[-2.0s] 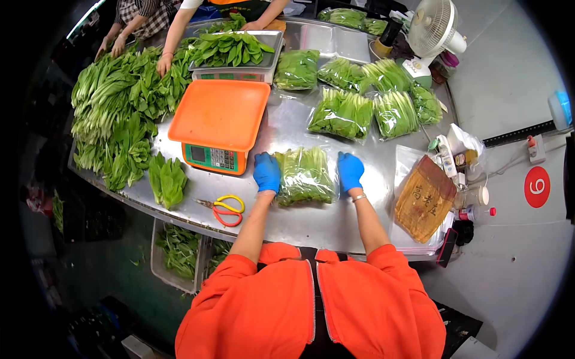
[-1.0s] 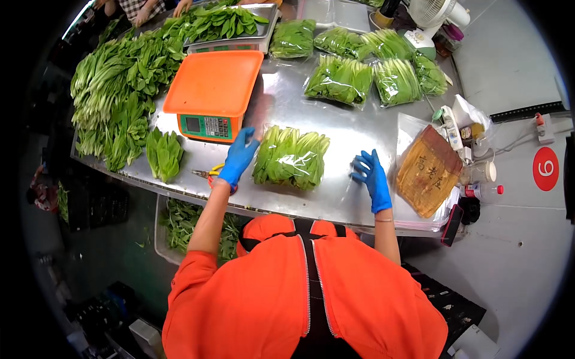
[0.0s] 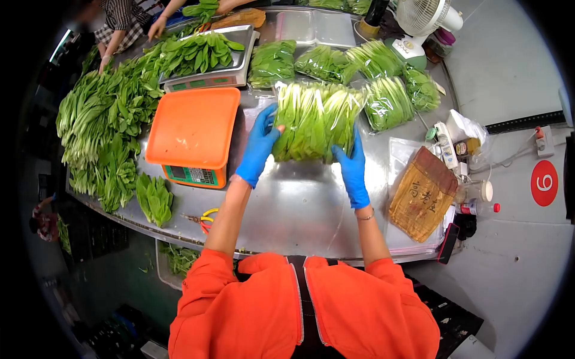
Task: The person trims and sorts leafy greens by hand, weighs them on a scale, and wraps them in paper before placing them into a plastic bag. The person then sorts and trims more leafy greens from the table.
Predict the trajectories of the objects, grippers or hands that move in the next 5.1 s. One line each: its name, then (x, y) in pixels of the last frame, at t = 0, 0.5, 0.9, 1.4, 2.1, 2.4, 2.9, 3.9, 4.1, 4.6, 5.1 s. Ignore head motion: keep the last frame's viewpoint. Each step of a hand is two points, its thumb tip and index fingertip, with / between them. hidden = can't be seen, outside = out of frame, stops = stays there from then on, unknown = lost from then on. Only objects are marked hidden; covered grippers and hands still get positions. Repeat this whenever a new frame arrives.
clear plastic bag of greens: (314, 121) (323, 70) stops
small bunch of leafy greens: (155, 199) (155, 199) (155, 199) (155, 199) (155, 199) (153, 197) (151, 192) (124, 171) (141, 133) (179, 130) (184, 132)
left hand: (282, 127)/(277, 105) (304, 112)/(295, 95) (341, 210)/(333, 196) (263, 246)/(263, 239) (146, 225)/(138, 219) (150, 211)/(143, 203) (156, 211)/(151, 198) (133, 198)/(124, 179) (149, 164)/(133, 144) (157, 142)/(155, 136) (179, 112)/(181, 102)
right hand: (334, 149)/(353, 125) (362, 112)/(380, 103) (338, 199)/(344, 195) (255, 233)/(252, 229) (171, 229)/(175, 221) (155, 216)/(164, 210) (156, 204)/(160, 198) (127, 188)/(132, 178) (145, 151)/(157, 150) (205, 139)/(206, 148) (203, 143)/(211, 153)

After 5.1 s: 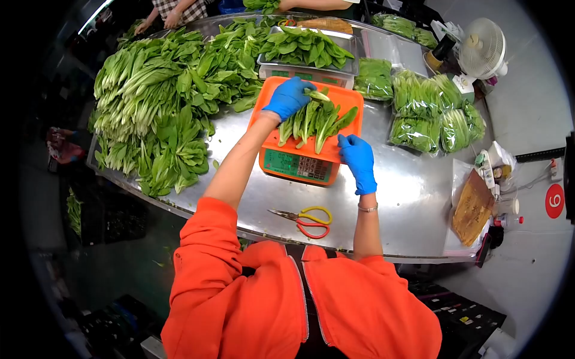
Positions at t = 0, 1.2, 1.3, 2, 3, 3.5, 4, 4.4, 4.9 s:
small bunch of leafy greens: (314, 120) (312, 113) (312, 112) (308, 113) (320, 107) (319, 119) stops
left hand: (308, 99)/(313, 89) (296, 140)/(314, 135) (293, 141)/(308, 134) (292, 129)/(288, 129) (310, 125)/(297, 111) (265, 132)/(246, 115) (148, 92)/(122, 76) (148, 91)/(138, 83) (141, 87)/(134, 80)
right hand: (341, 136)/(341, 148) (311, 140)/(316, 140) (314, 139)/(318, 140) (302, 134)/(314, 125) (318, 128)/(323, 119) (320, 146)/(322, 148) (238, 185)/(241, 186) (237, 177)/(240, 180) (222, 162)/(224, 164)

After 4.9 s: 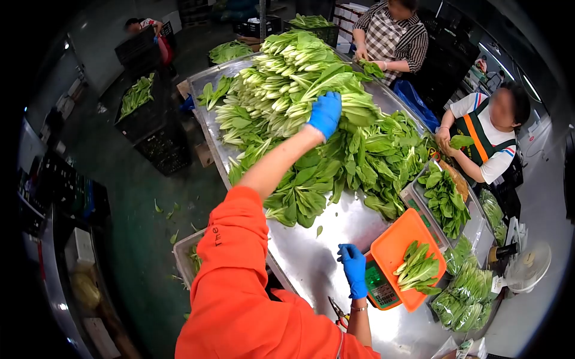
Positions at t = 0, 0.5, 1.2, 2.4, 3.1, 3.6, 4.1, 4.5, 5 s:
handful of bok choy: (340, 97) (336, 211) (336, 208) (323, 204) (335, 218) (312, 197) (221, 163) (262, 190) (293, 209)
left hand: (332, 110)/(334, 98) (317, 237)/(311, 221) (316, 240)/(318, 227) (312, 234)/(309, 225) (312, 241)/(317, 237) (305, 231)/(305, 223) (235, 185)/(236, 176) (283, 212)/(283, 211) (310, 232)/(316, 228)
right hand: (342, 247)/(340, 247) (330, 222)/(333, 231) (319, 232)/(321, 233) (316, 230)/(332, 225) (312, 237)/(310, 228) (315, 227)/(311, 225) (298, 231)/(313, 235) (322, 236)/(324, 240) (321, 238)/(326, 235)

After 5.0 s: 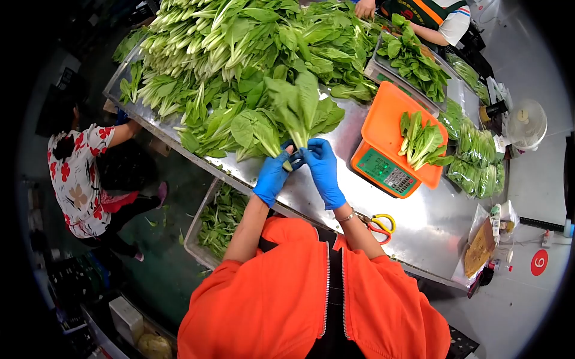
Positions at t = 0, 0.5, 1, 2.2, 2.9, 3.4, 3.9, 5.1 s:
handful of bok choy: (259, 135) (219, 120) (243, 127) (244, 137) (237, 135) (229, 133) (238, 136) (247, 128)
left hand: (289, 149)/(294, 142) (248, 134)/(252, 127) (277, 151)/(268, 140) (276, 152)/(272, 148) (245, 149)/(261, 144) (262, 155)/(264, 139) (277, 156)/(279, 150) (273, 154)/(271, 140)
right hand: (304, 149)/(308, 143) (302, 141)/(297, 141) (272, 139)/(272, 137) (294, 137)/(290, 145) (287, 143)/(303, 134) (305, 145)/(313, 130) (304, 143)/(308, 128) (283, 156)/(285, 132)

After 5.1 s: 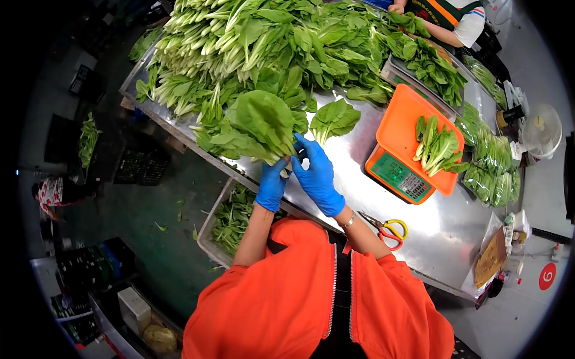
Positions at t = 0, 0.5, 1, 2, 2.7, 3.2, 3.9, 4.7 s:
handful of bok choy: (261, 130) (257, 135) (251, 135) (254, 135) (271, 137) (246, 145) (242, 138) (244, 138)
bok choy stalk: (332, 121) (332, 121) (346, 116) (292, 112) (328, 116) (289, 123) (264, 121) (270, 116)
left hand: (286, 157)/(284, 142) (279, 156)/(278, 145) (279, 158)/(278, 146) (285, 155)/(278, 147) (294, 158)/(299, 152) (282, 170)/(280, 156) (271, 162)/(268, 151) (273, 159)/(271, 148)
right hand: (295, 159)/(298, 135) (291, 158)/(292, 145) (338, 137)/(336, 131) (295, 148)/(296, 134) (324, 139)/(320, 133) (299, 153)/(298, 143) (296, 163)/(301, 155) (285, 166)/(293, 161)

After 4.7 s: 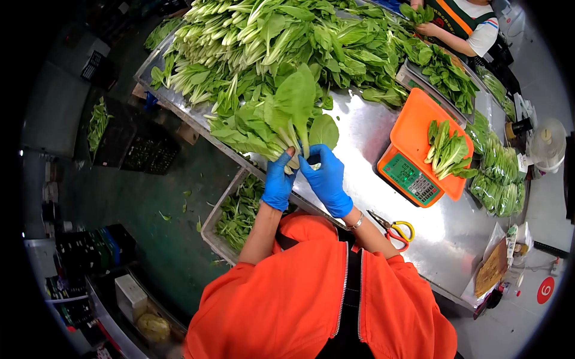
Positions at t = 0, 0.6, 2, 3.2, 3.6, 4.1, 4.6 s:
handful of bok choy: (262, 127) (239, 128) (192, 148) (225, 134) (224, 138) (237, 133) (248, 132)
bok choy stalk: (292, 106) (251, 113) hidden hidden hidden hidden hidden
single oval green leaf: (323, 133) (324, 137) (267, 210) hidden hidden hidden hidden
small leafy green sprig: hidden hidden hidden (319, 103) (321, 101) (327, 113) (267, 124)
left hand: (289, 150)/(288, 139) (250, 149)/(259, 136) (212, 167)/(211, 146) (253, 154)/(253, 136) (251, 155)/(254, 139) (268, 150)/(268, 136) (276, 151)/(278, 141)
right hand: (301, 157)/(310, 153) (313, 165)/(327, 168) (303, 130)/(306, 112) (299, 126)/(312, 119) (323, 113)/(319, 119) (324, 130)/(320, 135) (289, 154)/(292, 149)

